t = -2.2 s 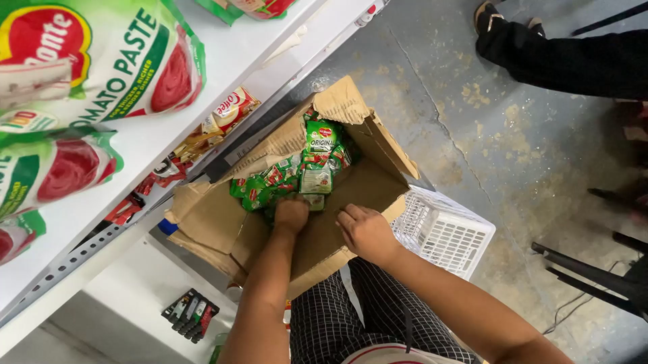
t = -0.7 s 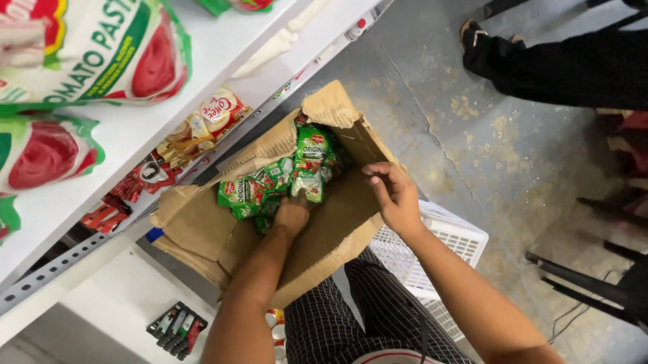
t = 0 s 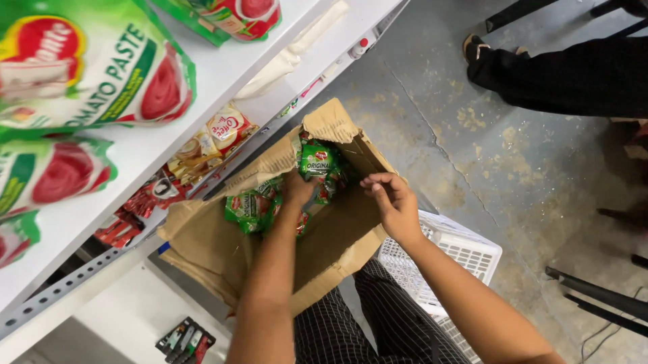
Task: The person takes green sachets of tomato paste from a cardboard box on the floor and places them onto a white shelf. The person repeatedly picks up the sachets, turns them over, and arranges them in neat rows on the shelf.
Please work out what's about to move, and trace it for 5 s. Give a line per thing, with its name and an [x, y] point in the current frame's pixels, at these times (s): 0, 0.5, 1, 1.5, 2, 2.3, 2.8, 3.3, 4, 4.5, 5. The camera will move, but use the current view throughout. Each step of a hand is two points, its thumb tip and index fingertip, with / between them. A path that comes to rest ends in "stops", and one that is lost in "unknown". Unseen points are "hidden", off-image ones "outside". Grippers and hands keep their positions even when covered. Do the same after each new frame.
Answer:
green Del Monte Original sachet: hidden hidden hidden hidden hidden hidden [282, 222] [315, 198] [249, 352] outside outside
grey wiping cloth: hidden [313, 195] [310, 202] [289, 228] [275, 233] [265, 236] [245, 242] [214, 245] outside outside outside
left hand: [317, 179]/[295, 162] [298, 176]/[296, 165] [306, 191]/[306, 182] [275, 203]/[265, 204] [319, 207]/[322, 206] [252, 209]/[253, 212] [268, 227]/[275, 221] [218, 218]/[228, 195] [213, 358]/[209, 357] outside outside
right hand: [374, 185]/[370, 178] [370, 186]/[365, 180] [362, 183]/[363, 174] [324, 189]/[337, 164] [325, 196]/[329, 179] [324, 199]/[328, 184] [318, 205]/[320, 184] [319, 199]/[315, 192] [262, 362]/[253, 345] outside outside

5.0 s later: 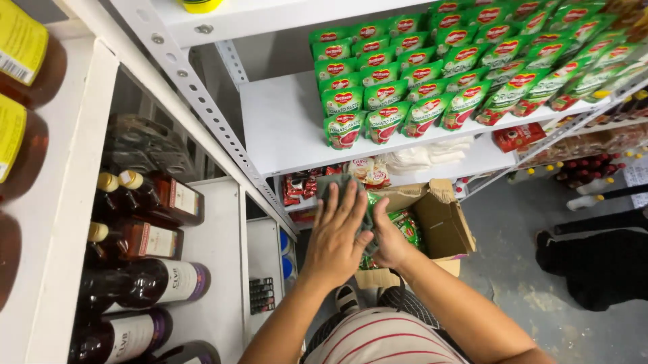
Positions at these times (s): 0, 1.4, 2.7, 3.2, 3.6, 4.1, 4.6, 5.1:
green Del Monte Original sachet: [369, 214] [377, 196] [364, 191] [367, 188] [375, 186] [372, 204] [380, 190] [373, 181]
grey wiping cloth: [339, 192] [314, 203] [332, 231] [315, 227] [356, 184] [348, 165] [364, 214] [345, 203]
left hand: [375, 232]/[364, 192] [313, 189]/[315, 180] [358, 229]/[332, 205] [327, 219]/[314, 209] [390, 228]/[383, 183] [345, 164]/[337, 139] [366, 210]/[357, 180] [363, 203]/[349, 192]
right hand: [383, 200]/[344, 197] [403, 174]/[370, 173] [399, 174]/[356, 160] [395, 172]/[362, 169] [393, 183]/[355, 180] [401, 181]/[369, 166] [418, 172]/[389, 152] [396, 174]/[399, 168]

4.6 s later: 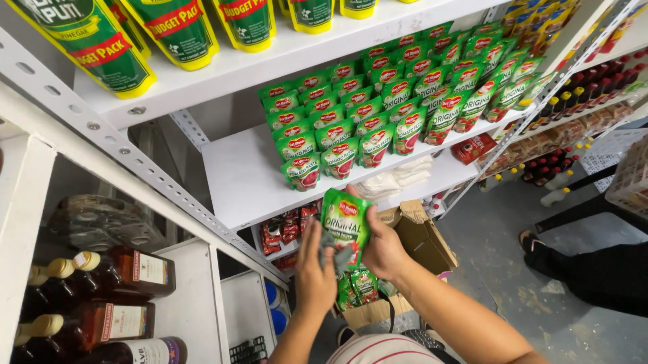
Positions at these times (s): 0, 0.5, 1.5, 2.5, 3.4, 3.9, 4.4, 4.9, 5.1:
green Del Monte Original sachet: [344, 226] [338, 218] [338, 251] [336, 220] [330, 213] [317, 216] [314, 221] [268, 193] [257, 173]
grey wiping cloth: [334, 253] [315, 246] [322, 219] [315, 263] [312, 249] [292, 237] [283, 228] [245, 196] [238, 182]
left hand: [336, 248]/[321, 221] [332, 242]/[316, 234] [328, 217]/[315, 191] [332, 253]/[315, 246] [333, 248]/[312, 224] [303, 229]/[297, 218] [291, 219]/[286, 214] [248, 188]/[249, 188] [238, 173]/[240, 172]
right hand: [374, 203]/[346, 189] [359, 207]/[363, 200] [355, 218]/[321, 217] [374, 194]/[326, 188] [349, 212]/[343, 178] [329, 211]/[330, 195] [333, 209]/[336, 214] [291, 199]/[290, 191] [282, 198]/[282, 186]

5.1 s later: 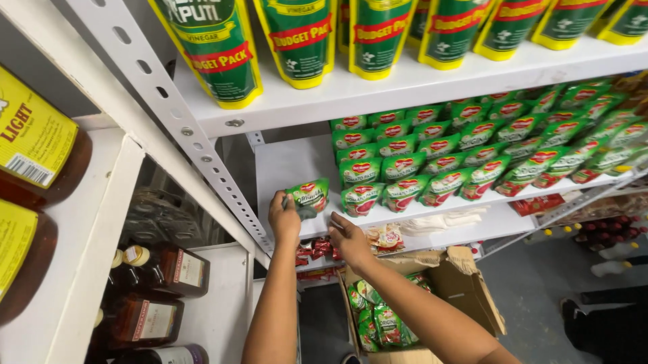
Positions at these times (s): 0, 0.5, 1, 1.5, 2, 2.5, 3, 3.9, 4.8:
green Del Monte Original sachet: [309, 198] [313, 146] [321, 129] [320, 127] [305, 142] stops
green Del Monte Original sachet: hidden hidden hidden hidden hidden hidden hidden [457, 298] [392, 332]
grey wiping cloth: [288, 204] [295, 149] [301, 124] [297, 127] [331, 227] [399, 300] [400, 308] [402, 330] [381, 303]
left hand: [289, 194]/[291, 193] [296, 143]/[296, 143] [303, 122]/[304, 120] [302, 123]/[300, 121] [326, 224]/[312, 213] [396, 304]/[397, 292] [387, 300]/[383, 303] [404, 323]/[403, 313] [378, 279]/[368, 290]
right hand: [329, 229]/[330, 215] [326, 241]/[321, 223] [329, 241]/[324, 220] [330, 242]/[327, 221] [394, 275]/[392, 272] [429, 307]/[430, 308] [440, 305]/[440, 308] [478, 276]/[448, 274] [397, 351]/[374, 333]

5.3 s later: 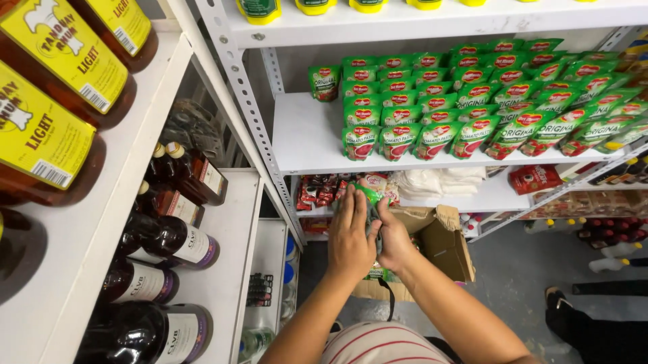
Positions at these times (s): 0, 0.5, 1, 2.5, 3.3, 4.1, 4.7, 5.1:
green Del Monte Original sachet: [369, 207] [378, 202] [373, 202] [376, 217] [380, 198] [365, 215] [372, 203] [334, 157]
grey wiping cloth: [369, 217] [342, 248] [350, 239] [349, 206] [361, 225] [331, 226] [340, 230] [319, 172]
left hand: [377, 221]/[357, 189] [329, 231]/[332, 221] [359, 230]/[348, 218] [332, 185]/[327, 166] [389, 230]/[368, 194] [349, 205]/[345, 200] [354, 204]/[347, 202] [316, 154]/[314, 150]
right hand: [386, 199]/[356, 193] [421, 183]/[390, 168] [413, 182]/[369, 178] [397, 192]/[375, 171] [402, 199]/[399, 160] [378, 202]/[370, 202] [394, 190]/[388, 199] [367, 174]/[361, 162]

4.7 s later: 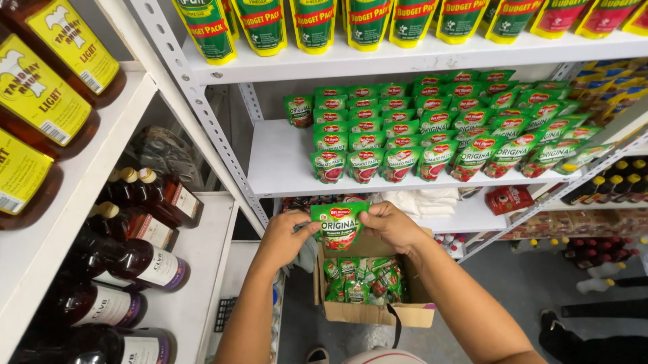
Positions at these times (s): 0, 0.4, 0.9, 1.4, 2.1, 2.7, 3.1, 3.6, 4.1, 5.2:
green Del Monte Original sachet: [339, 224] [306, 178] [283, 120] [284, 107] [283, 107] [278, 106] [279, 106] [280, 106] [281, 106] [278, 114]
grey wiping cloth: [306, 251] [292, 195] [274, 126] [282, 129] [293, 133] [293, 135] [293, 134] [294, 135] [294, 136] [365, 268]
left hand: [320, 225]/[314, 224] [288, 177]/[288, 174] [271, 118]/[274, 119] [271, 107]/[273, 105] [297, 121]/[271, 115] [291, 120]/[270, 118] [292, 120]/[272, 118] [292, 121]/[273, 118] [294, 127]/[269, 118] [369, 269]/[363, 258]
right hand: [361, 212]/[357, 221] [337, 197]/[334, 185] [320, 196]/[317, 191] [326, 208]/[323, 202] [328, 218]/[324, 213] [332, 221]/[327, 216] [330, 222]/[327, 217] [332, 222]/[328, 218] [333, 221]/[329, 216] [407, 276]/[405, 280]

